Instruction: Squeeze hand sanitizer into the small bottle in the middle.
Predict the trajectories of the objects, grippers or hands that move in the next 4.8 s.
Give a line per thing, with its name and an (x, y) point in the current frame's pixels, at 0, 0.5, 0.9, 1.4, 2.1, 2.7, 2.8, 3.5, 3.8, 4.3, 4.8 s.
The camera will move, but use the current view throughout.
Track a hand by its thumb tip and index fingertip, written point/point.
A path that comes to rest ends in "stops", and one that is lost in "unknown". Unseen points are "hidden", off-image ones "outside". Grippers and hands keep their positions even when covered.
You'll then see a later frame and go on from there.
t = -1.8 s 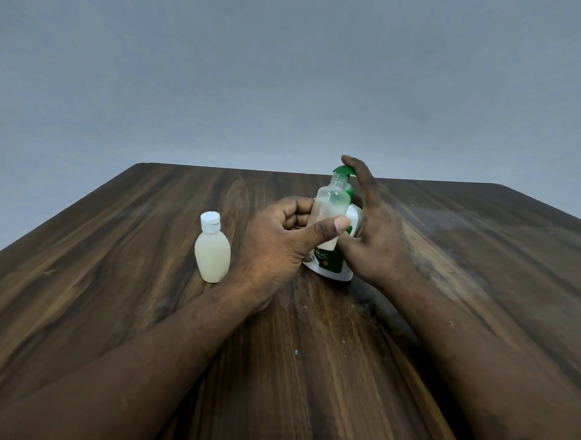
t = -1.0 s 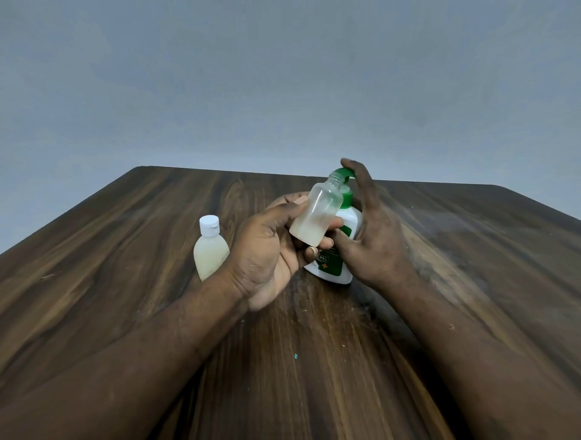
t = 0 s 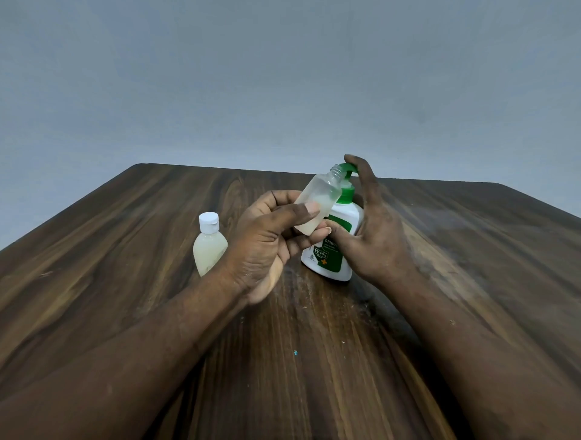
small clear uncapped bottle: (319, 201) (318, 202) (319, 202) (318, 201) (320, 207) (319, 208) (320, 210) (323, 215) (323, 209) (324, 212) (326, 216)
left hand: (315, 208)/(308, 199) (299, 198)/(311, 205) (300, 195)/(313, 208) (323, 219)/(316, 208) (306, 209)/(322, 214) (304, 207)/(326, 215) (301, 210)/(324, 217) (316, 208)/(325, 218) (313, 201)/(325, 214) (316, 207)/(325, 216) (319, 210)/(325, 221)
right hand: (320, 220)/(351, 157) (318, 218)/(347, 159) (320, 216)/(351, 157) (318, 215)/(349, 155) (328, 224)/(348, 159) (327, 222)/(348, 158) (327, 222)/(345, 163) (329, 225)/(342, 167) (328, 222)/(350, 160) (332, 225)/(346, 163) (336, 228)/(341, 168)

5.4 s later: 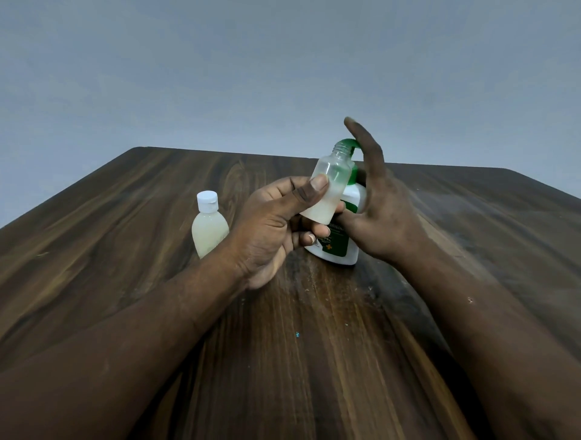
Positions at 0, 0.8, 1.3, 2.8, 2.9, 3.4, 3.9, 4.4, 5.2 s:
left hand: (319, 182)/(329, 191) (322, 187)/(329, 198) (324, 187)/(333, 197) (317, 182)/(335, 196) (317, 181)/(335, 194) (319, 180)/(338, 195) (323, 186)/(338, 198) (327, 184)/(338, 199) (319, 174)/(333, 188)
right hand: (332, 205)/(352, 123) (333, 208)/(345, 142) (339, 210)/(346, 142) (342, 218)/(346, 142) (341, 215)/(348, 138) (341, 214)/(347, 139) (333, 207)/(344, 146) (331, 205)/(344, 146) (372, 156)/(346, 139)

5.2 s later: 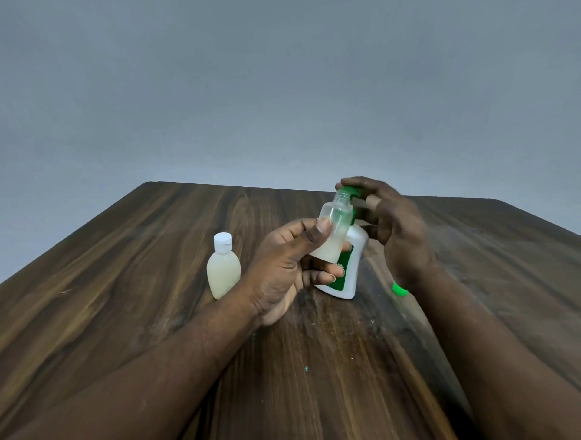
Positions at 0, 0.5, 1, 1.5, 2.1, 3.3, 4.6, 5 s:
small clear uncapped bottle: (333, 230) (329, 228) (325, 229) (317, 228) (317, 232) (328, 234) stops
left hand: (324, 221)/(336, 230) (322, 224)/(335, 227) (319, 224)/(332, 223) (315, 220)/(324, 226) (316, 223)/(323, 232) (326, 228)/(332, 232) (327, 227)/(324, 226) (327, 227)/(322, 226)
right hand: (370, 202)/(347, 186) (333, 177)/(309, 199) (337, 173)/(302, 211) (335, 176)/(300, 206) (333, 178)/(304, 210) (333, 166)/(312, 213) (333, 177)/(317, 208) (333, 178)/(318, 208)

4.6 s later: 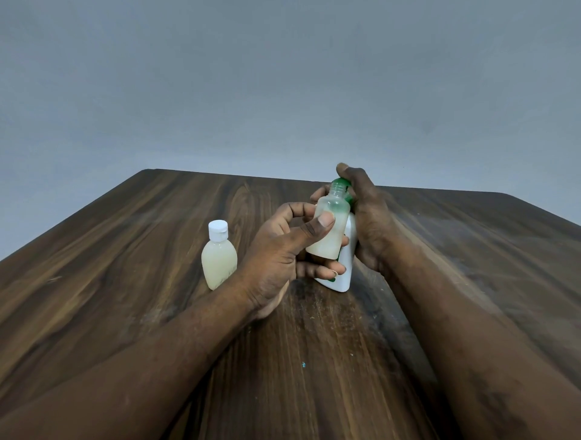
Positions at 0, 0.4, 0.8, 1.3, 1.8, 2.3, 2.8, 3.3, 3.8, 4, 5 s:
small clear uncapped bottle: (329, 224) (328, 223) (327, 221) (327, 222) (326, 222) (325, 223) (316, 217) (307, 208) (300, 204) stops
white and green sanitizer pump bottle: (339, 243) (337, 244) (336, 242) (336, 243) (336, 243) (334, 243) (332, 242) (328, 242) stops
left hand: (328, 214)/(325, 215) (328, 215)/(323, 215) (326, 213)/(322, 212) (327, 214)/(321, 214) (326, 215)/(320, 214) (325, 216)/(318, 214) (322, 210)/(313, 210) (317, 200)/(302, 201) (313, 197)/(298, 196) stops

